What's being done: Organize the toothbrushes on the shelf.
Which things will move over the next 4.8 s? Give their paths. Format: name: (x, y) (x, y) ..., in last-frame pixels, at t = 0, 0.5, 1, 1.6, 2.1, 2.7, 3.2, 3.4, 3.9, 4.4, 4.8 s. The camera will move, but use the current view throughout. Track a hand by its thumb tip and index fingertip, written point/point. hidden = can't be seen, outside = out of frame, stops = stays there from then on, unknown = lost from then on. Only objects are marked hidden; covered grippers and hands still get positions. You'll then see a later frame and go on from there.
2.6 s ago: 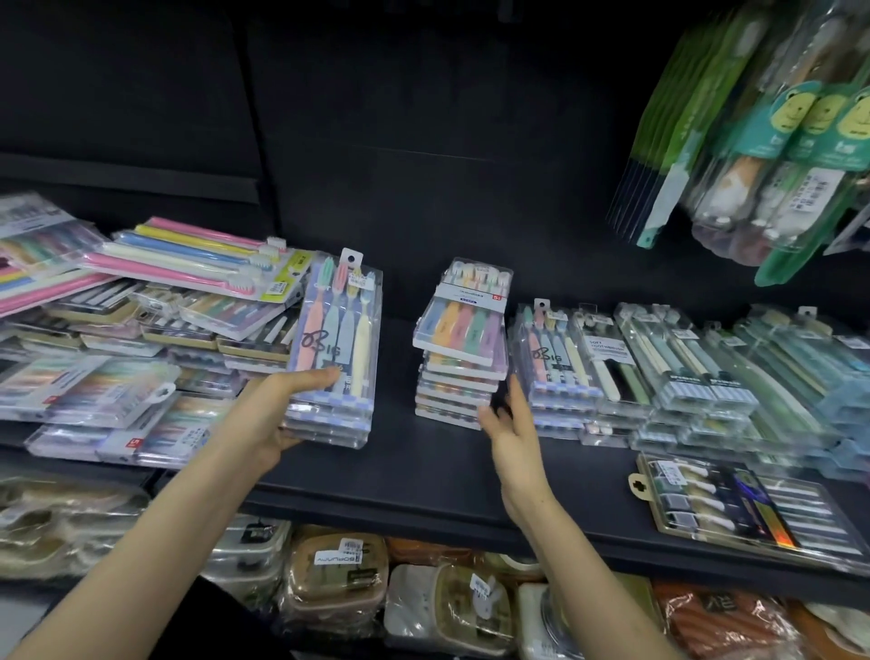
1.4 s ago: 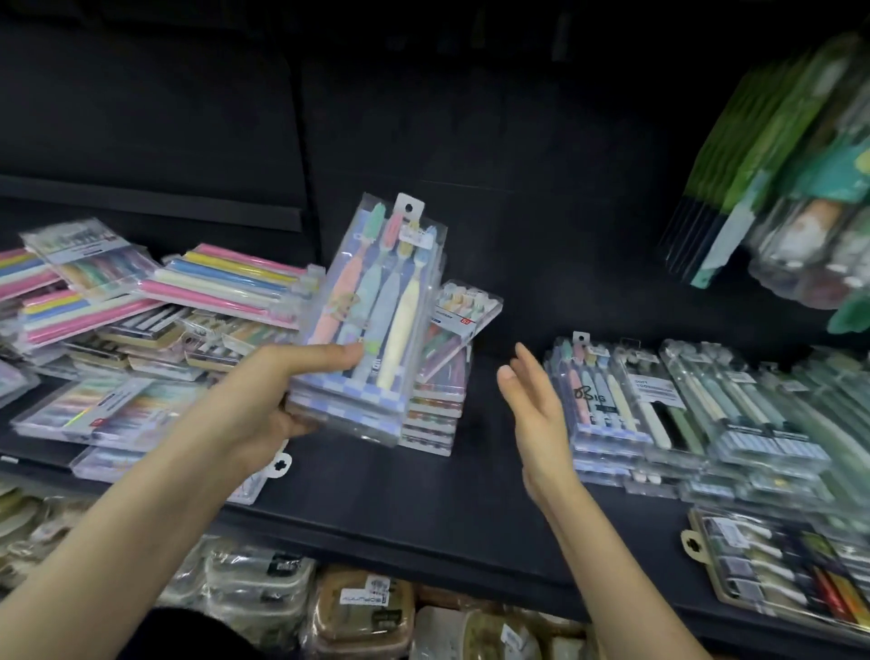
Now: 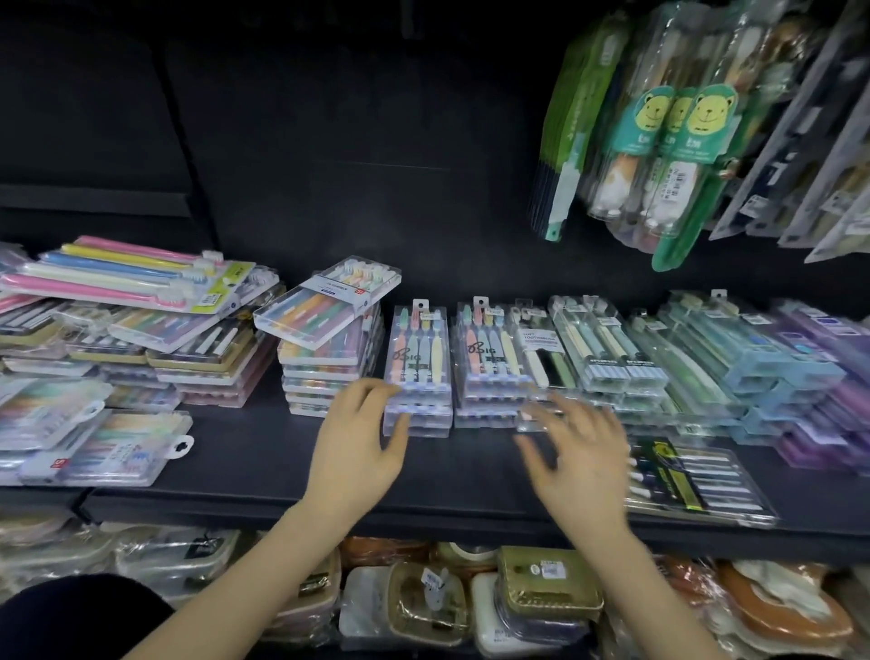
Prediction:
black and gold toothbrush case: (680, 479) (602, 487) (374, 462) (329, 455) stops
flat pink, yellow and blue toothbrush pack: (129, 272) (129, 272) (129, 272) (129, 272) (140, 276) outside outside outside stops
multicolor toothbrush case: (183, 320) (183, 320) (183, 320) (183, 320) (183, 320) (183, 320) (183, 320) (183, 320) (201, 330) (163, 352) (294, 316)
multicolor toothbrush case: (41, 408) (41, 408) (41, 408) (41, 408) (41, 408) (41, 408) (41, 408) (41, 408) (18, 411) outside (129, 341)
left hand: (402, 419)/(397, 392) (288, 366)/(271, 342) (286, 324)/(287, 306) (103, 294)/(89, 287) (68, 275)/(30, 250) outside (7, 269)/(22, 264) (19, 338)/(41, 342) outside outside (63, 310)/(72, 299)
right hand: (520, 433)/(532, 412) (575, 522)/(566, 442) (338, 520)/(356, 471) (185, 292)/(205, 305) (204, 290)/(227, 288) (65, 262)/(81, 248) (131, 365)/(158, 307) (157, 364)/(162, 319) (181, 337)/(224, 322) (182, 370)/(175, 347) (308, 340)/(310, 319)

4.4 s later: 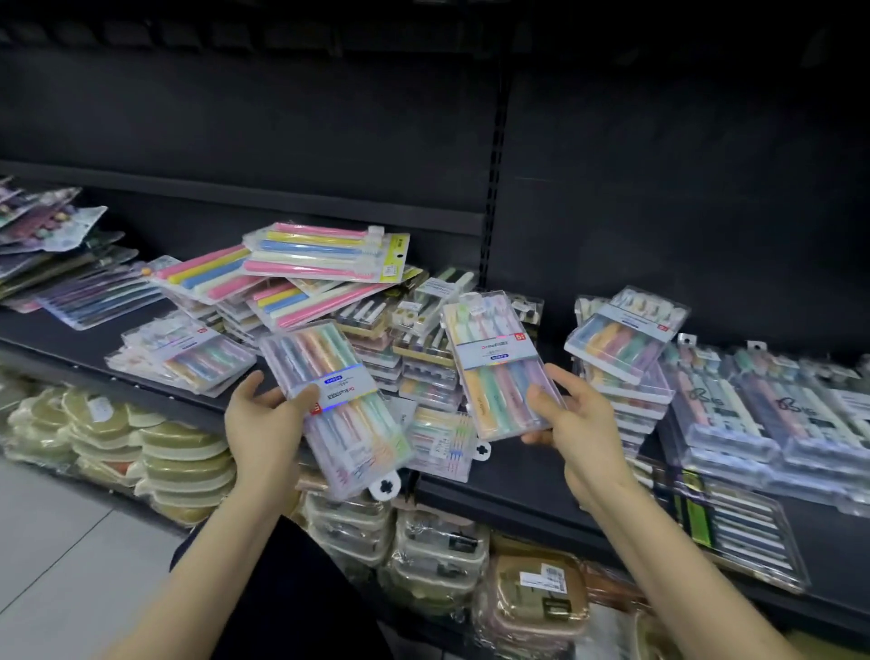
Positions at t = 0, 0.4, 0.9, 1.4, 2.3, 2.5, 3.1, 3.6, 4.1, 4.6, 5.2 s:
multicolor toothbrush case: (499, 365) (647, 350) (637, 365) stops
multicolor toothbrush case: (336, 406) (489, 353) (622, 308) (637, 306) stops
black and gold toothbrush case: (505, 359) (505, 359) (505, 359) (505, 359) (503, 341) (505, 354) (613, 493) (689, 500) (706, 509) stops
slim two-toothbrush box: (432, 299) (432, 299) (432, 299) (432, 299) (432, 299) (432, 299) (432, 299) (432, 299) (432, 299) (409, 289) (375, 285)
black and gold toothbrush case: (428, 340) (428, 340) (428, 340) (428, 340) (428, 340) (428, 340) (428, 340) (428, 340) (428, 340) (440, 338) (454, 339)
left hand: (316, 389)/(265, 376) (464, 322)/(454, 311) (598, 283)/(593, 284) (615, 282)/(611, 292) (408, 321)/(384, 318) (446, 319)/(406, 302) (517, 403)/(506, 391) (617, 467)/(588, 427) (439, 314)/(399, 296) (372, 303)/(380, 309) (343, 312)/(351, 317)
right hand: (528, 387)/(536, 366) (680, 381)/(688, 361) (699, 336)/(680, 370) (664, 320)/(639, 316) (511, 349)/(521, 381) (515, 371)/(524, 393) (692, 492)/(663, 476) (751, 492)/(767, 479) (475, 362)/(487, 345) (409, 369)/(457, 359) (424, 366)/(470, 350)

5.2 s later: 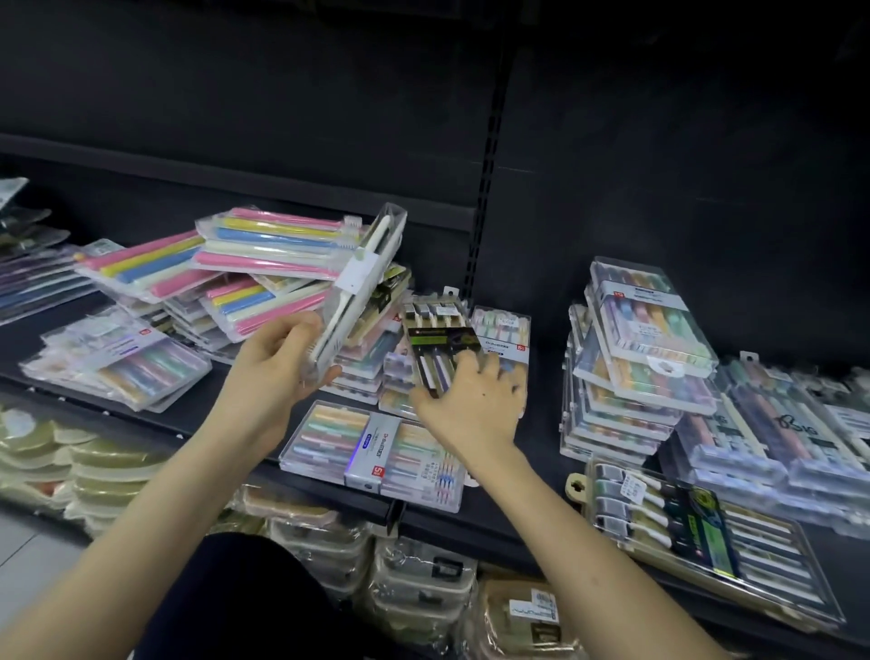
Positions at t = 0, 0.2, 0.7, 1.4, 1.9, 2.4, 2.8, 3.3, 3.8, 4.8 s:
slim two-toothbrush box: (356, 288) (368, 289) (427, 273) (795, 383) outside outside outside outside outside outside
black and gold toothbrush case: (442, 347) (440, 339) (518, 438) (722, 539) stops
multicolor toothbrush case: (502, 347) (502, 347) (502, 347) (502, 347) (502, 347) (502, 347) (502, 347) (502, 347) (502, 347) (499, 380)
left hand: (317, 320)/(327, 326) (326, 321)/(335, 323) (363, 330)/(384, 308) (711, 449)/(739, 400) outside outside (860, 465)/(836, 425) (832, 459)/(796, 412) (705, 394)/(690, 396) (430, 363)/(395, 371)
right hand: (411, 381)/(461, 361) (394, 371)/(455, 348) (541, 506)/(527, 432) outside outside outside outside outside outside/(846, 345) (515, 404)/(510, 388)

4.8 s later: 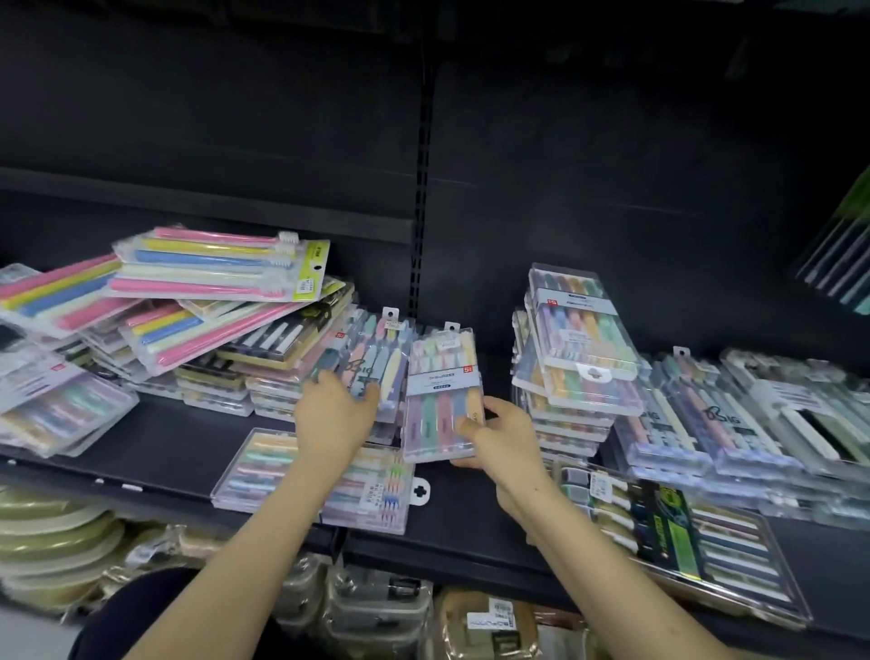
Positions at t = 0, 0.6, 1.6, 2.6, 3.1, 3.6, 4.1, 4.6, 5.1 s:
multicolor toothbrush case: (442, 395) (588, 508) (678, 529) stops
blue four-toothbrush pack: (370, 361) (373, 326) (835, 413) (713, 393) (724, 399) stops
blue four-toothbrush pack: hidden (380, 369) (380, 369) (380, 369) (380, 369) (381, 363) (355, 319) (411, 268) (748, 332)
pink four-toothbrush pack: hidden (442, 376) (442, 376) (442, 376) (442, 376) (440, 370) (431, 383) (598, 306) outside
left hand: (372, 381)/(338, 391) (333, 357)/(317, 343) (791, 445)/(787, 431) (589, 364)/(580, 338) (386, 403)/(369, 371) (394, 397)/(363, 373) (342, 356)/(331, 337) (394, 340)/(377, 295) (802, 405)/(721, 330)
right hand: (458, 418)/(452, 401) (689, 508)/(668, 483) (852, 426)/(832, 407) (728, 395)/(716, 391) (458, 383)/(452, 371) (433, 403)/(465, 395) (450, 401)/(446, 395) (645, 383)/(648, 332) outside

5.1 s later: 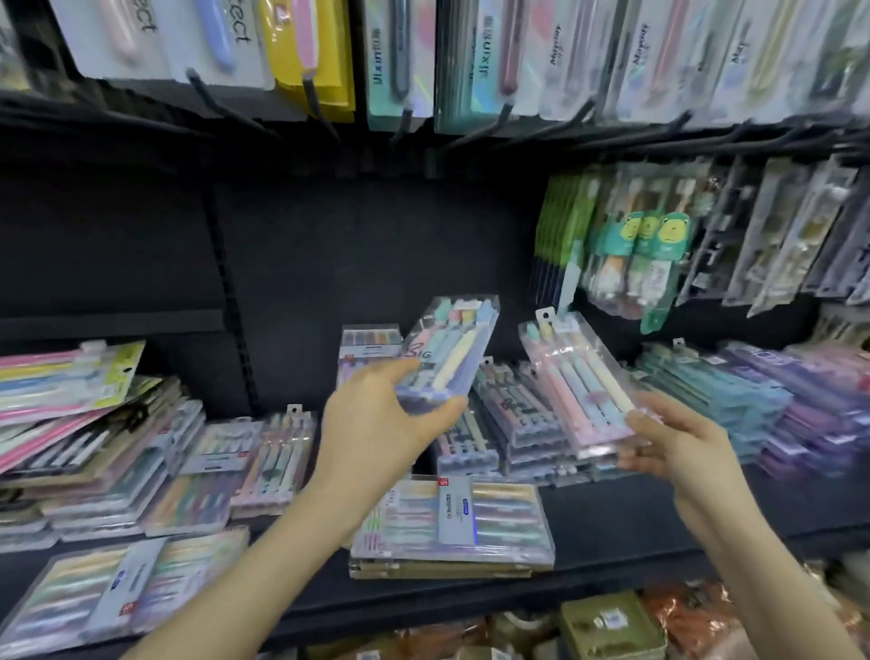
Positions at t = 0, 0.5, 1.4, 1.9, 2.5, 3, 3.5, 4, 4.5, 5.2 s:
blue four-toothbrush pack: (446, 351) (475, 396) hidden hidden (454, 419) stops
pink four-toothbrush pack: (582, 381) (625, 399) (451, 352) (271, 370) (240, 444) (306, 442) (299, 436) (299, 436) (299, 436) hidden
pink four-toothbrush pack: (279, 460) (279, 460) (279, 460) (294, 452) (251, 488) stops
multicolor toothbrush case: (207, 474) (207, 474) (207, 474) (207, 474) (207, 474) (207, 474) (207, 474) (209, 465) (220, 450) (285, 440)
multicolor toothbrush case: (122, 589) (122, 589) (122, 589) (122, 589) (122, 589) (122, 589) (122, 589) (122, 589) (139, 597) (144, 582)
left hand: (461, 395)/(424, 354) (501, 402)/(467, 412) (270, 434)/(263, 447) (310, 484)/(295, 470) (246, 458)/(244, 435) (307, 447)/(290, 465) (213, 479)/(196, 480) (180, 540)/(182, 512) (132, 629)/(168, 534) (199, 561)/(135, 547)
right hand: (624, 415)/(624, 392) (659, 429)/(660, 414) (517, 398)/(504, 365) (331, 399)/(341, 370) (263, 470)/(277, 445) (341, 456)/(333, 450) (240, 466)/(232, 461) (219, 483)/(216, 488) (227, 456)/(235, 475) (303, 452)/(290, 452)

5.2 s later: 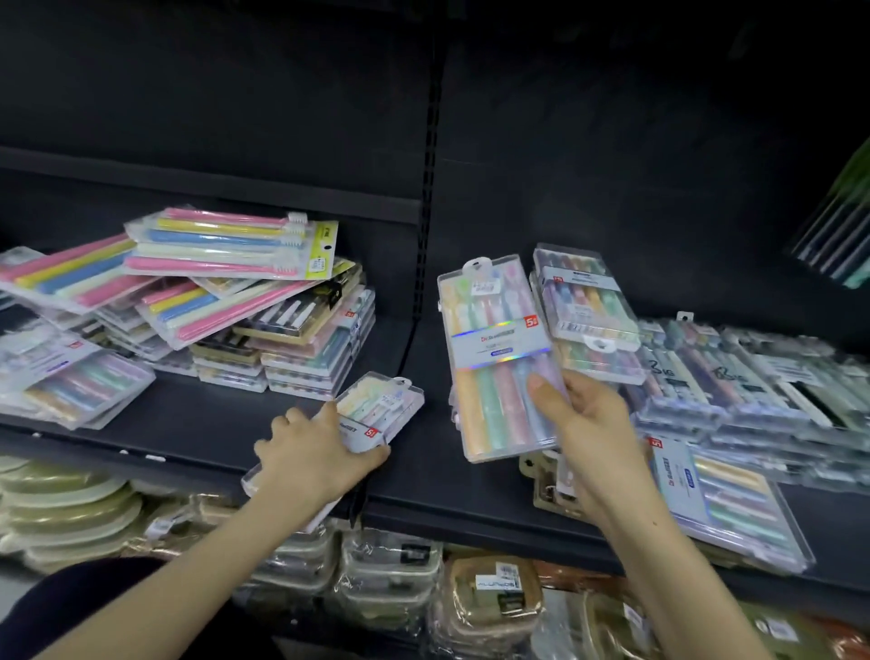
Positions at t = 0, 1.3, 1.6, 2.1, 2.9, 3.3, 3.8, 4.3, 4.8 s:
multicolor toothbrush case: (687, 493) (687, 493) (687, 493) (687, 493) (687, 493) (687, 493) (650, 480) (629, 473) (451, 340)
pink four-toothbrush pack: hidden (450, 343) (405, 339) stops
multicolor toothbrush case: (500, 357) (558, 293) (499, 340) (492, 359) (445, 375) (467, 359) (527, 390) (527, 390) hidden
multicolor toothbrush case: (337, 446) (341, 470) (346, 452) (321, 424) (336, 376) (383, 362) (469, 366) (492, 363) (492, 363)
left hand: (388, 445)/(330, 415) (435, 400)/(411, 348) (389, 445)/(349, 389) (361, 404)/(325, 348) (373, 356)/(339, 313) (419, 340)/(385, 306) (502, 349)/(457, 345) (448, 330)/(443, 333) (333, 341)/(332, 328)
right hand: (529, 374)/(515, 371) (583, 320)/(564, 320) (513, 353)/(525, 359) (502, 398)/(513, 388) (430, 409)/(441, 389) (448, 395)/(448, 374) (626, 469)/(632, 426) (621, 523)/(606, 429) (418, 338)/(459, 325)

